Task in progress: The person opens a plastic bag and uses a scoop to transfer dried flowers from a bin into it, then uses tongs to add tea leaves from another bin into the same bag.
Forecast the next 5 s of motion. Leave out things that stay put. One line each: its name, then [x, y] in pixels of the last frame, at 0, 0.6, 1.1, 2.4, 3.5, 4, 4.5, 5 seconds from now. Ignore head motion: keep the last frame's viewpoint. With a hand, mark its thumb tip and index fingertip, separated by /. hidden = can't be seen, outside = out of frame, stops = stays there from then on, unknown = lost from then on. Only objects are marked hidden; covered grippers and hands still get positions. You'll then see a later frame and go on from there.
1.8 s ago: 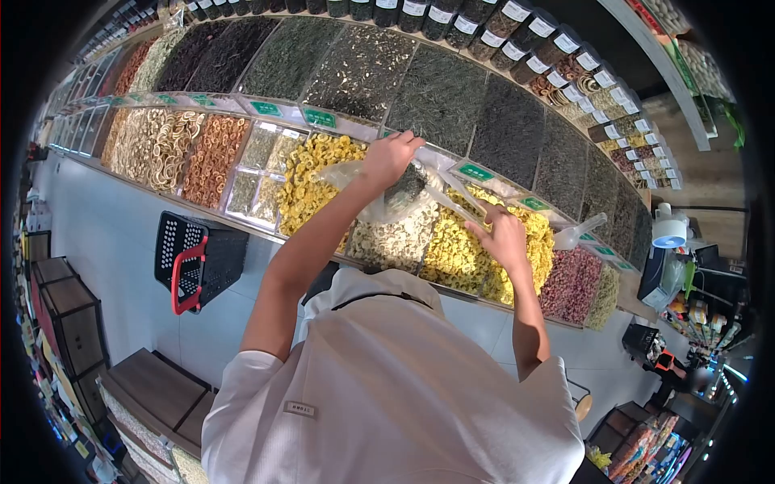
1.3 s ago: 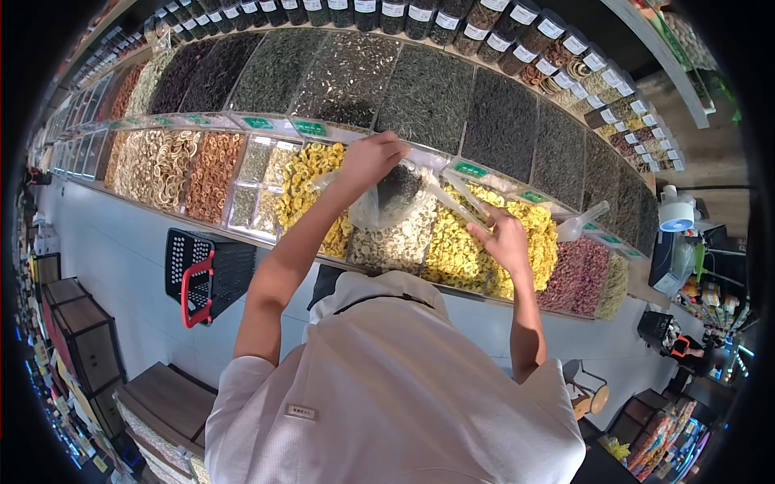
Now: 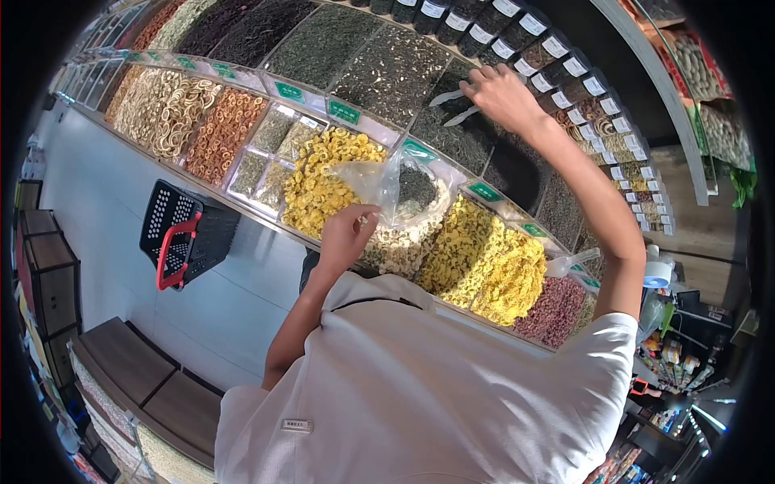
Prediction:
clear plastic tongs: [458, 105] [458, 111] [462, 114] [441, 181] [520, 119] [508, 111] stops
left hand: [374, 219]/[374, 213] [357, 211]/[359, 206] [364, 216]/[367, 209] [388, 206]/[384, 200] [387, 200]/[393, 176] stops
right hand: [486, 95]/[474, 83] [477, 96]/[474, 91] [486, 106]/[487, 103] [463, 184]/[460, 169] [521, 137]/[539, 130] [515, 124]/[524, 120] [506, 120]/[515, 115] [513, 124]/[518, 115]

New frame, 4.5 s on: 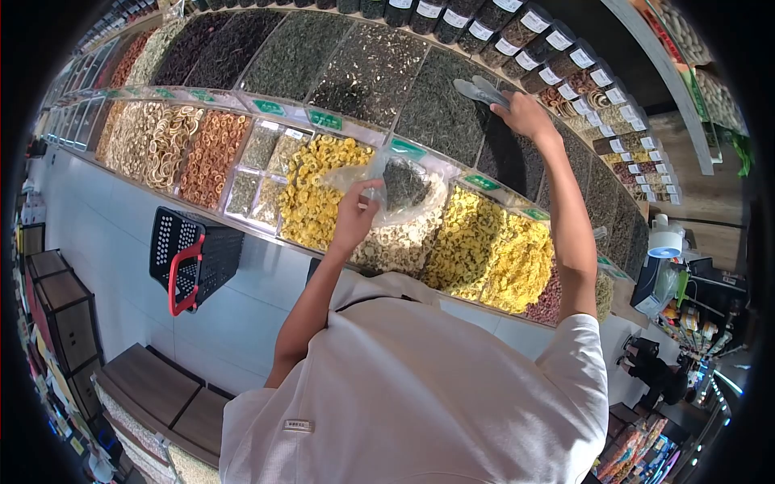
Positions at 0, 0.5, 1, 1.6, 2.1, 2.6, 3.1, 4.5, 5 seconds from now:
clear plastic tongs: [484, 93] [489, 97] [504, 92] [500, 109] [417, 193] [460, 158] [478, 118] [488, 126] [410, 200]
left hand: [376, 204]/[379, 184] [375, 205]/[379, 185] [375, 205]/[379, 186] [375, 206]/[377, 183] [372, 201]/[369, 172] [373, 203]/[371, 174] [371, 204]/[372, 180] [373, 204]/[377, 182] [374, 201]/[373, 174]
right hand: [492, 106]/[502, 99] [500, 109]/[505, 99] [519, 104]/[520, 99] [518, 132]/[520, 118] [431, 210]/[433, 193] [472, 185]/[481, 158] [490, 140]/[500, 114] [501, 150]/[507, 130] [422, 218]/[424, 195]

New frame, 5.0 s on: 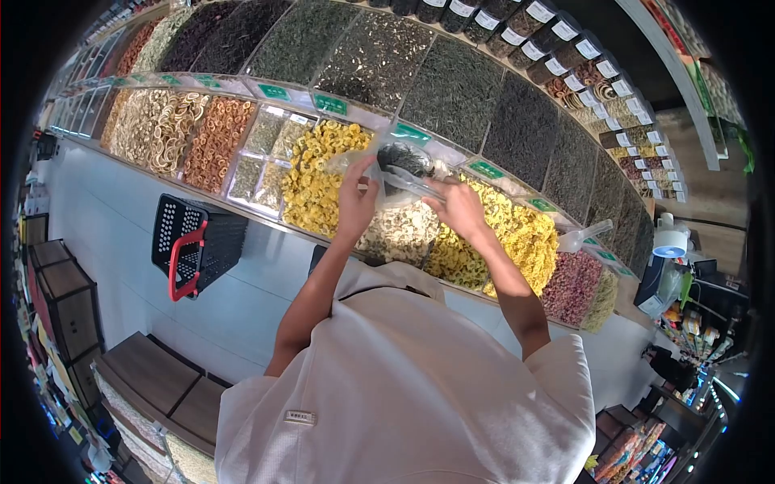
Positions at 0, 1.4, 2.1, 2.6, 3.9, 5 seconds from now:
clear plastic tongs: [414, 184] [503, 110] [497, 105] [509, 101] [434, 167] [486, 121]
right hand: [426, 202]/[428, 179] [508, 127]/[527, 110] [509, 121]/[516, 110] [521, 119]/[524, 106] [449, 191]/[457, 165] [496, 140]/[505, 126]

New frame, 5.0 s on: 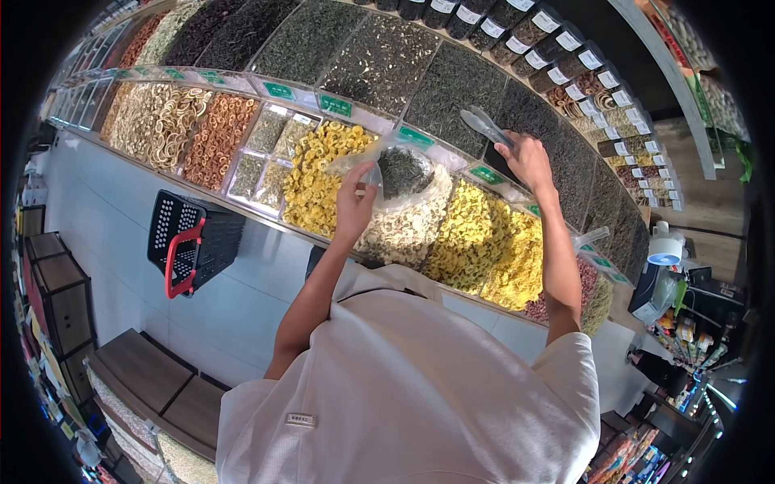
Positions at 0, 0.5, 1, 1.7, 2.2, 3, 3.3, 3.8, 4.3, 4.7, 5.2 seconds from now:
clear plastic tongs: [489, 127] [497, 118] [497, 115] [495, 118] [439, 175] [479, 76] [456, 70] [469, 79] [482, 89] [498, 90] [495, 101]
right hand: [498, 147]/[507, 133] [508, 137]/[516, 127] [508, 133]/[517, 122] [510, 146]/[515, 127] [450, 199]/[462, 174] [510, 74]/[491, 56] [471, 58]/[468, 51] [490, 70]/[482, 60] [505, 88]/[500, 81] [524, 98]/[514, 82] [524, 113]/[516, 90]

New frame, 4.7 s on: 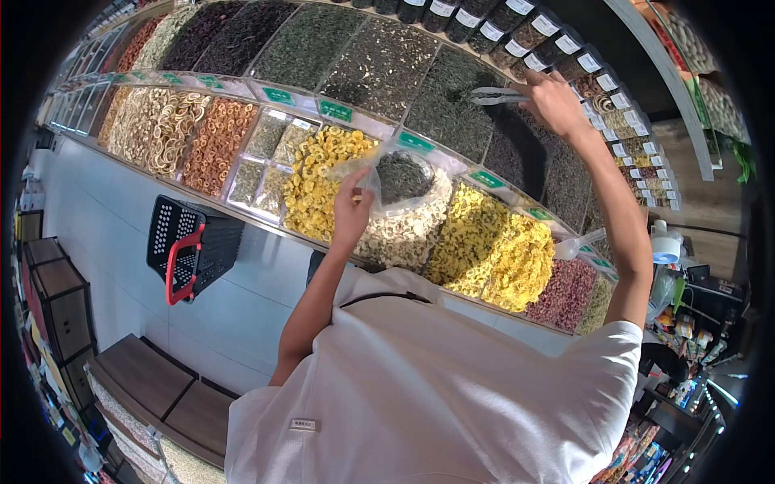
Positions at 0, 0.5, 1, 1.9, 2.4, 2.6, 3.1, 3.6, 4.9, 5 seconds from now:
clear plastic tongs: [499, 96] [496, 107] [433, 166] [479, 110] [475, 115] [481, 115] [485, 116] [467, 141] [491, 132] [500, 114]
right hand: [525, 103]/[515, 87] [525, 120]/[517, 96] [457, 181]/[449, 152] [492, 132]/[503, 110] [485, 133]/[493, 119] [491, 132]/[499, 120] [494, 134]/[503, 123] [481, 168]/[485, 148] [499, 155]/[515, 136] [513, 138]/[524, 113]

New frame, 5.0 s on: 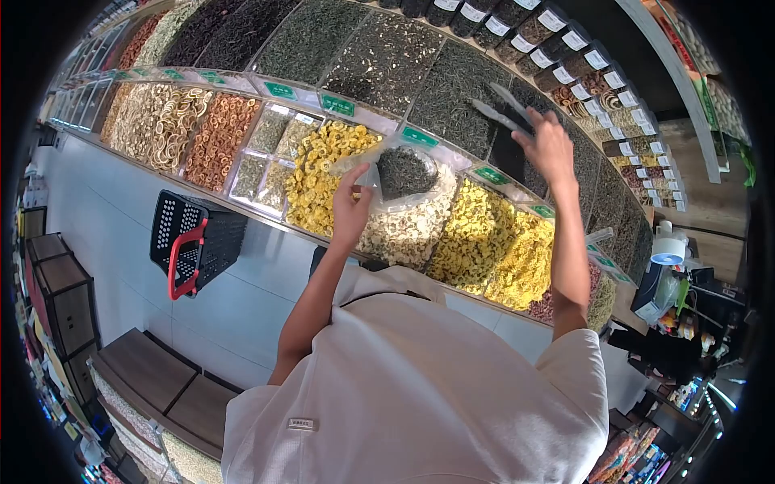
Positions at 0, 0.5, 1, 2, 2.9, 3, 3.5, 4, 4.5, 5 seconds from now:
clear plastic tongs: [505, 110] [464, 33] [478, 57] [490, 74] [510, 94] [513, 92] [449, 156] [515, 111] [494, 103] [485, 109]
right hand: [518, 134]/[530, 109] [487, 33]/[480, 15] [497, 60]/[494, 47] [515, 82]/[507, 64] [531, 109]/[526, 93] [534, 107]/[528, 91] [475, 176]/[464, 150] [528, 138]/[539, 111] [504, 121]/[511, 114] [494, 129]/[505, 111]

